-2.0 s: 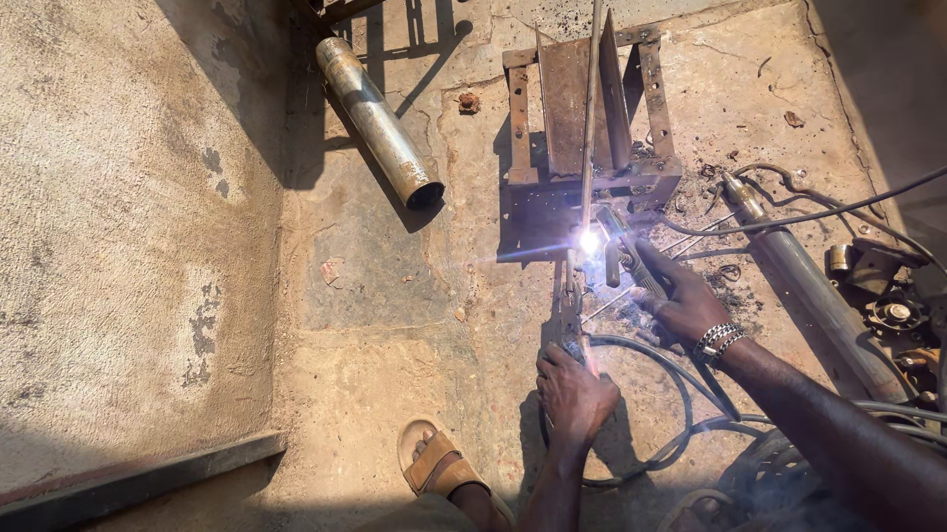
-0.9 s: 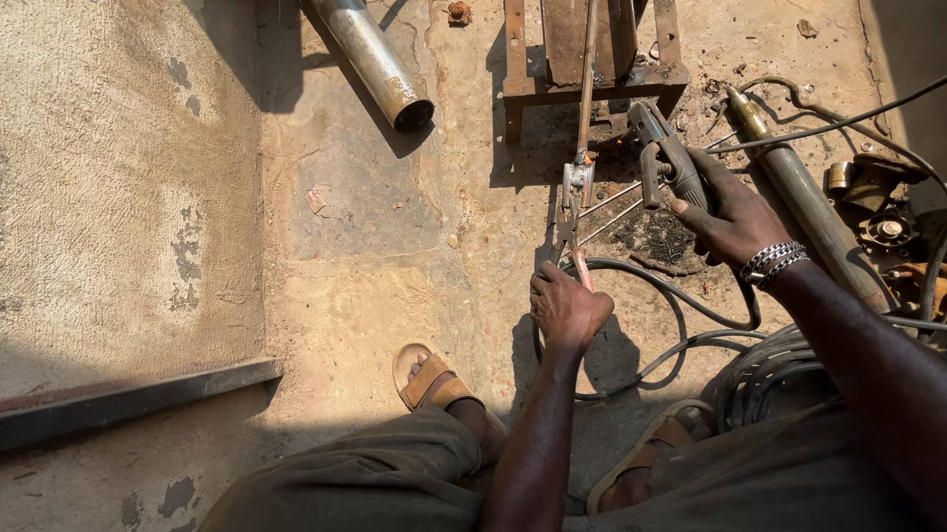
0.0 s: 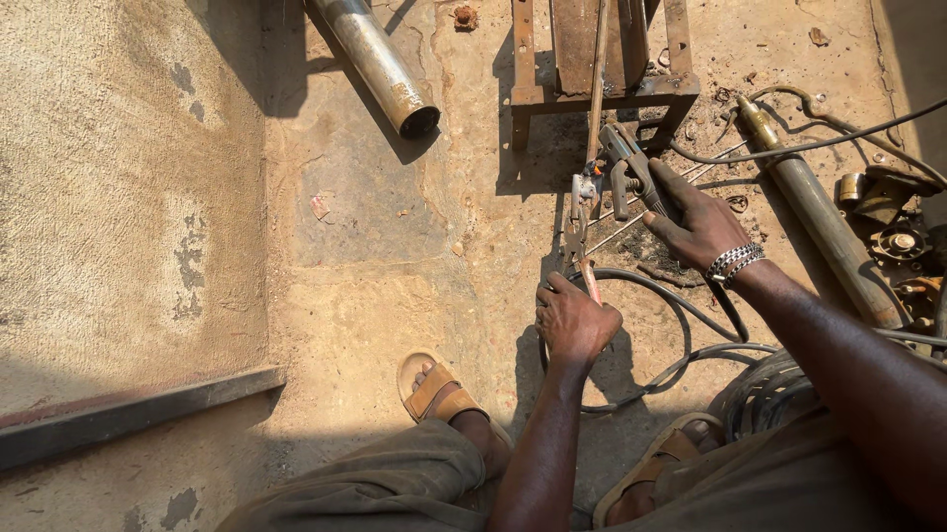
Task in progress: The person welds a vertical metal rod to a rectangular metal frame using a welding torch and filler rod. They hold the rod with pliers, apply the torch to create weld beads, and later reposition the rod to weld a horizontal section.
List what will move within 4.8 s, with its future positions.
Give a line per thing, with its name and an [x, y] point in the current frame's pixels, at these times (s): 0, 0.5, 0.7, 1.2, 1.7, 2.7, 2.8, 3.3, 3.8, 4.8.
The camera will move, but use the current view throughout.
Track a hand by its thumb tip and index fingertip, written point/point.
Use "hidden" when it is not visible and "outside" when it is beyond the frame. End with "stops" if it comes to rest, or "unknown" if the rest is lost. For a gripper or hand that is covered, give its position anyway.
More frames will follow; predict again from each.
welding electrode holder: [636, 171] [629, 172] [629, 171] [628, 173] [624, 173] [625, 174] [625, 175] [626, 175] [623, 178] [623, 188]
long metal rod with forked end: [598, 74] [594, 69] [595, 67] [603, 15] outside outside outside outside outside outside
right hand: [643, 218]/[654, 159] [639, 219]/[647, 161] [639, 220]/[648, 161] [636, 217]/[646, 161] [632, 215]/[642, 156] [627, 216]/[638, 156] [632, 217]/[643, 160] [633, 222]/[643, 163] [635, 227]/[641, 163] [620, 224]/[630, 163]

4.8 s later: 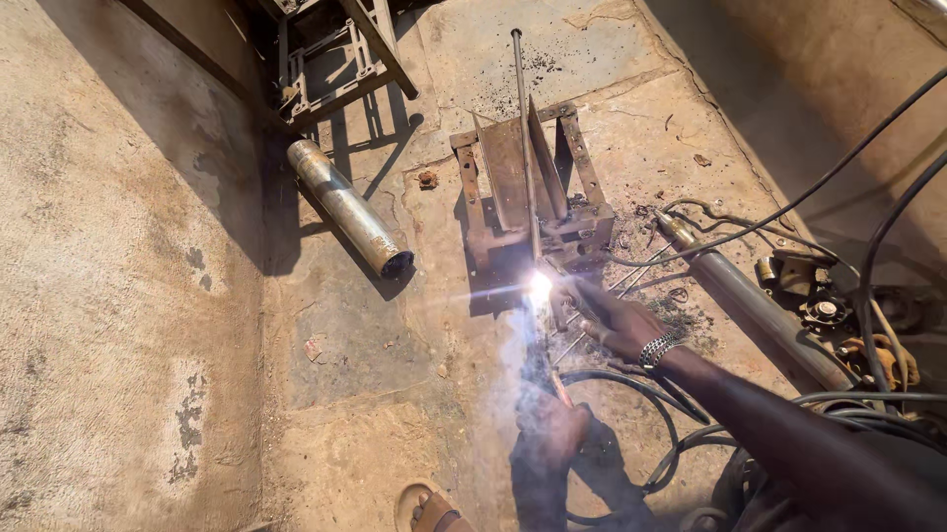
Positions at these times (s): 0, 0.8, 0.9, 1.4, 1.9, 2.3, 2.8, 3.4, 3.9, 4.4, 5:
welding electrode holder: [579, 297] [650, 234] [650, 231] [640, 229] [678, 238] [651, 276] [620, 296] [610, 304] [607, 304] [634, 281] [634, 281]
red-handled pliers: [552, 372] [544, 353] [543, 353] [535, 363] [507, 323] [509, 377] [532, 372] [532, 378] [532, 368] [538, 353] [553, 347]
long metal rod with forked end: [528, 166] [531, 222] [533, 224] [525, 237] [525, 237] [525, 237] [525, 237] [531, 237] [530, 239] [525, 252] [532, 244]
left hand: [577, 421]/[526, 400] [580, 405]/[543, 387] [575, 402]/[554, 390] [560, 388]/[557, 399] [520, 368]/[506, 370] [533, 417]/[539, 398] [542, 417]/[540, 402] [539, 421]/[532, 394] [538, 412]/[533, 399] [558, 396]/[555, 380] [567, 392]/[565, 379]
right hand: [584, 329]/[580, 276] [644, 281]/[656, 239] [643, 278]/[657, 237] [626, 272]/[635, 243] [673, 289]/[680, 278] [656, 322]/[661, 312] [626, 334]/[629, 329] [616, 345]/[619, 337] [615, 344]/[616, 336] [640, 322]/[643, 317] [638, 326]/[646, 314]

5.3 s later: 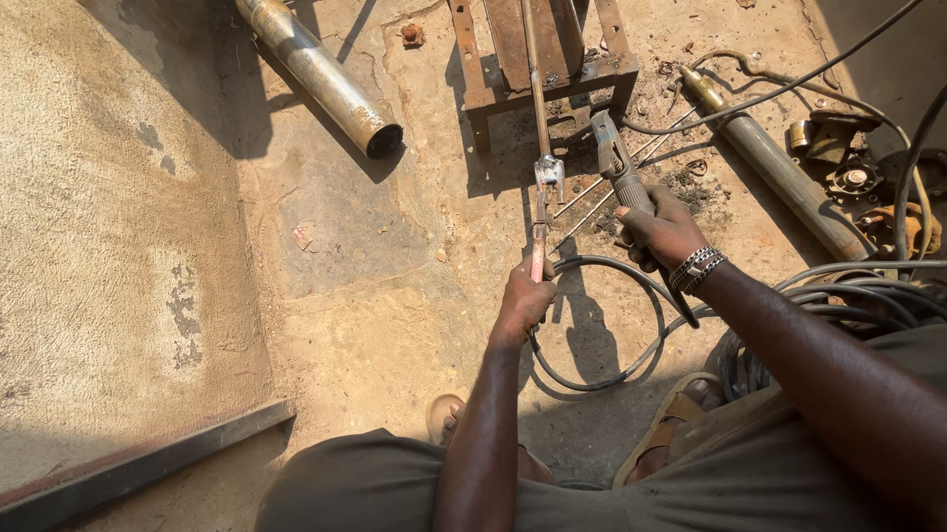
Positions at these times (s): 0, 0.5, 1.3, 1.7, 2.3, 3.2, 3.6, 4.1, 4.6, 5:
welding electrode holder: [620, 168] [601, 183] [594, 182] [592, 182] [590, 182] [591, 182] [591, 182] [597, 174] [618, 180] [615, 180]
long metal rod with forked end: [536, 77] [537, 63] outside outside outside outside [525, 1] [527, 4] [531, 47] [536, 85]
right hand: [620, 211]/[630, 197] [600, 213]/[606, 202] [591, 212]/[596, 202] [590, 213]/[596, 207] [591, 219]/[599, 206] [590, 215]/[598, 207] [586, 213]/[592, 209] [603, 203]/[603, 202] [614, 218]/[624, 200] [611, 219]/[621, 201]

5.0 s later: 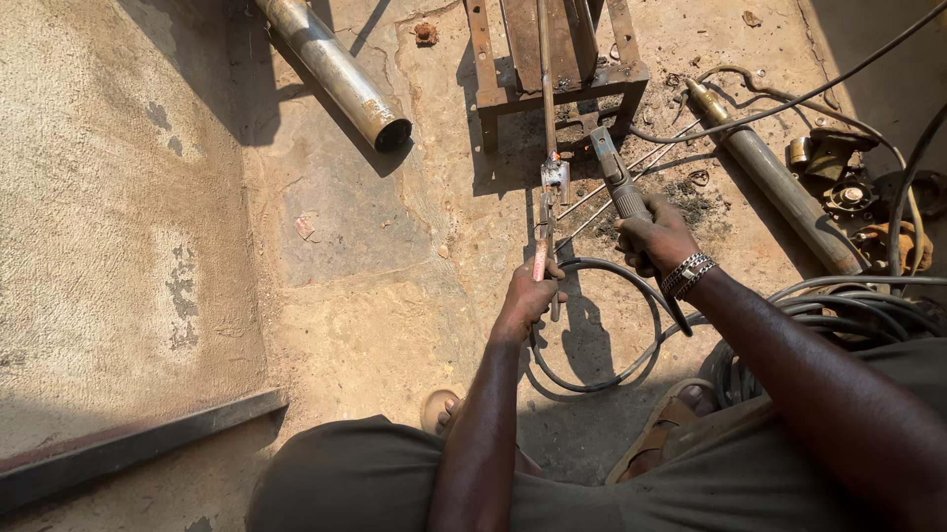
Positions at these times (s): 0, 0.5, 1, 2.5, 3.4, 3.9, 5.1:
welding electrode holder: [618, 180] [613, 183] [595, 204] [577, 217] [580, 210] [597, 207] [600, 205]
red-handled pliers: [542, 248] [544, 251] [539, 265] [542, 278] [546, 274] [549, 262] [553, 259]
long metal rod with forked end: [546, 77] [546, 68] [540, 71] [529, 50] [527, 27] [525, 19] [529, 17]
left hand: [555, 286]/[558, 274] [544, 296]/[547, 276] [529, 307]/[537, 291] [526, 319]/[543, 298] [532, 308]/[553, 280] [549, 306]/[562, 278] [564, 301]/[571, 273]
right hand: [614, 218]/[623, 201] [611, 222]/[619, 203] [599, 253]/[613, 220] [595, 273]/[599, 214] [596, 266]/[602, 204] [601, 257]/[614, 204] [604, 255]/[619, 202]

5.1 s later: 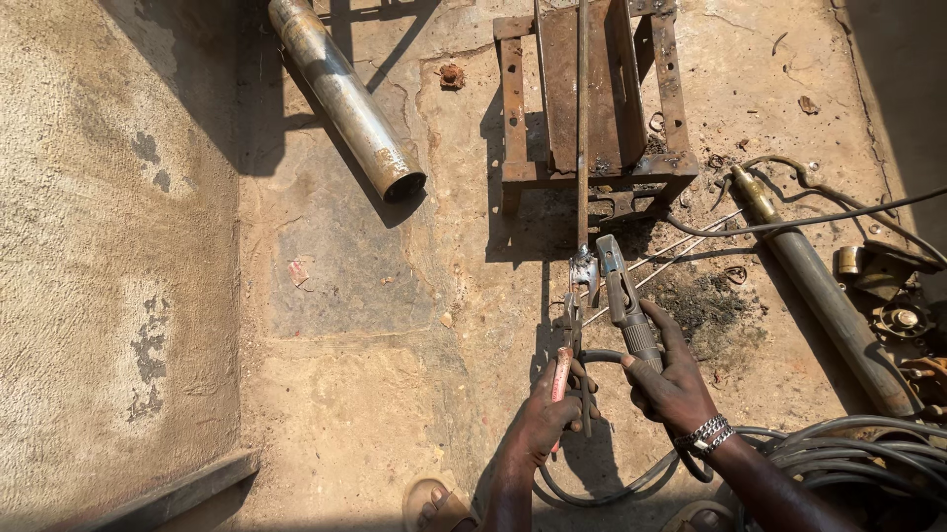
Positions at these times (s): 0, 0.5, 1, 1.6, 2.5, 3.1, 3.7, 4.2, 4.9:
welding electrode holder: [626, 303] [625, 301] [625, 301] [625, 302] [676, 284] [747, 259] [798, 301] [828, 301] [826, 296]
red-handled pliers: [568, 355] [568, 353] [568, 353] [568, 354] [565, 350] [569, 353] [461, 352] [448, 382] [468, 410]
long metal rod with forked end: [583, 126] [584, 120] [584, 120] [584, 121] [585, 121] [592, 153] [592, 194] stops
left hand: [576, 409]/[586, 372] [575, 402]/[583, 374] [574, 407]/[583, 373] [574, 409]/[583, 374] [569, 408]/[578, 371] [570, 406]/[577, 371] [477, 378]/[475, 365] [470, 405]/[446, 390] [520, 378]/[525, 353]
right hand: [625, 361]/[648, 301] [624, 361]/[642, 302] [622, 358]/[646, 298] [621, 360]/[640, 300] [663, 329]/[664, 320] [776, 311]/[726, 301] [841, 319]/[782, 273] [816, 353]/[798, 281] [774, 341]/[844, 281]

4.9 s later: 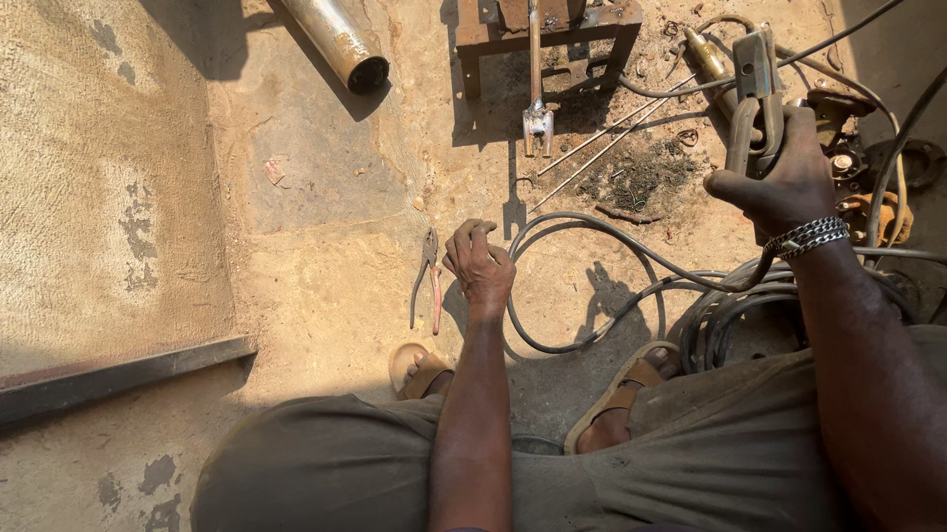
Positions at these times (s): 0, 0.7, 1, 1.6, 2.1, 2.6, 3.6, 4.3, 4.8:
welding electrode holder: [758, 130] [874, 135] [871, 101] [783, 80] [658, 90] [657, 111] [658, 110] [704, 91] [704, 98]
thin welding electrode stick: [596, 155] [596, 155] [596, 155] [531, 131] [351, 115] [371, 84] [408, 11] [428, 55] [491, 66]
left hand: [489, 251]/[492, 226] [568, 200]/[561, 174] [567, 205]/[565, 182] [538, 213]/[538, 203] [392, 41]/[438, 52] [399, 95]/[415, 116] [373, 78]/[364, 65] [435, 71]/[429, 51] [492, 86]/[500, 54]
right hand: [711, 180]/[775, 116] [928, 124]/[853, 129] [896, 109]/[856, 83] [769, 127]/[759, 70] [648, 87]/[639, 89] [646, 124]/[638, 90] [656, 128]/[640, 100] [696, 112]/[689, 72] [696, 118]/[688, 84]

